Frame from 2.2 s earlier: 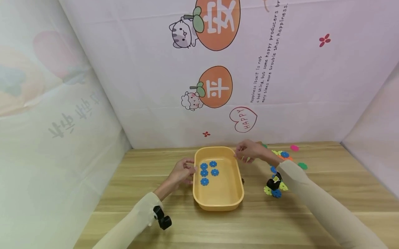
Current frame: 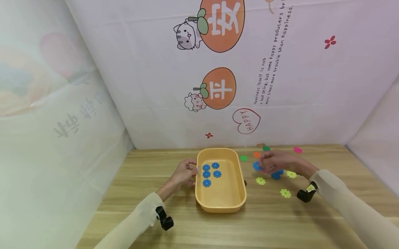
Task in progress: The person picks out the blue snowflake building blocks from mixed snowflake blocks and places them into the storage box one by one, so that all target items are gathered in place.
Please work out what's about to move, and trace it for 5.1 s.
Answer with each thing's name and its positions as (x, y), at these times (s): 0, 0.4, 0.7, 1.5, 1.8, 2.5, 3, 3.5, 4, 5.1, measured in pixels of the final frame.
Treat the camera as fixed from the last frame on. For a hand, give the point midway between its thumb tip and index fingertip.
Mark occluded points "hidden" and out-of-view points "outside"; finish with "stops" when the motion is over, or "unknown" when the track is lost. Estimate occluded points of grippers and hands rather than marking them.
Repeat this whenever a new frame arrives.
blue snowflake block: (257, 167) (248, 162) (242, 163) (217, 175) (217, 181) stops
right hand: (264, 166) (253, 159) (246, 161) (221, 173) (220, 179) (221, 180) (222, 172) (231, 163) (245, 159) (275, 165)

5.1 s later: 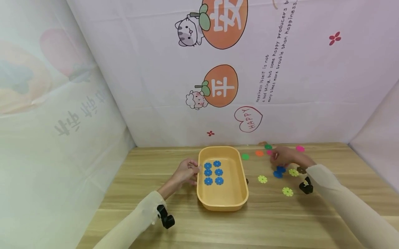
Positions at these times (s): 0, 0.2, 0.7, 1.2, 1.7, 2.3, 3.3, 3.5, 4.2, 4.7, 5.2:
blue snowflake block: (276, 161) (276, 160) (275, 162) (274, 163) (267, 159) (245, 147) (226, 164) stops
right hand: (277, 164) (281, 163) (280, 163) (280, 161) (269, 155) (248, 146) (228, 161) (229, 161) (227, 159) (227, 157) (238, 150)

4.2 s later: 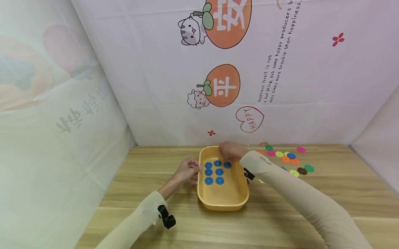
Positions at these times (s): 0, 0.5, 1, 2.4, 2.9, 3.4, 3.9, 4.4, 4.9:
blue snowflake block: (284, 169) (284, 169) (284, 169) (284, 169) (282, 169) (283, 168) (280, 166) (270, 152) (251, 147)
right hand: (228, 159) (228, 156) (239, 150) (282, 166) (287, 170) (289, 170) (283, 169) (269, 154) (253, 153)

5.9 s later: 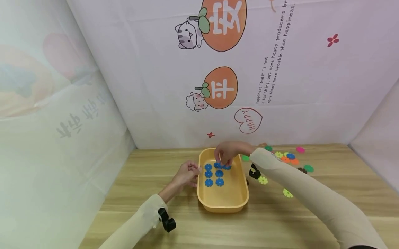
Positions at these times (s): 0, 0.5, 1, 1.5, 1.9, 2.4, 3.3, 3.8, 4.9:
blue snowflake block: (222, 166) (229, 175) stops
right hand: (224, 165) (231, 173) (231, 172) (229, 166) (231, 159) (241, 153) (274, 160) (291, 155) (296, 153)

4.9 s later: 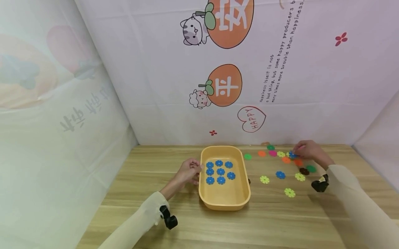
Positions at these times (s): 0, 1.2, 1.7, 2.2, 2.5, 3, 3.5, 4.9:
blue snowflake block: (293, 155) (240, 152) (219, 159) (208, 177) (210, 187) (211, 195) stops
right hand: (298, 153) (242, 149) (223, 158) (213, 175) (214, 184) (214, 186) (217, 176) (274, 168)

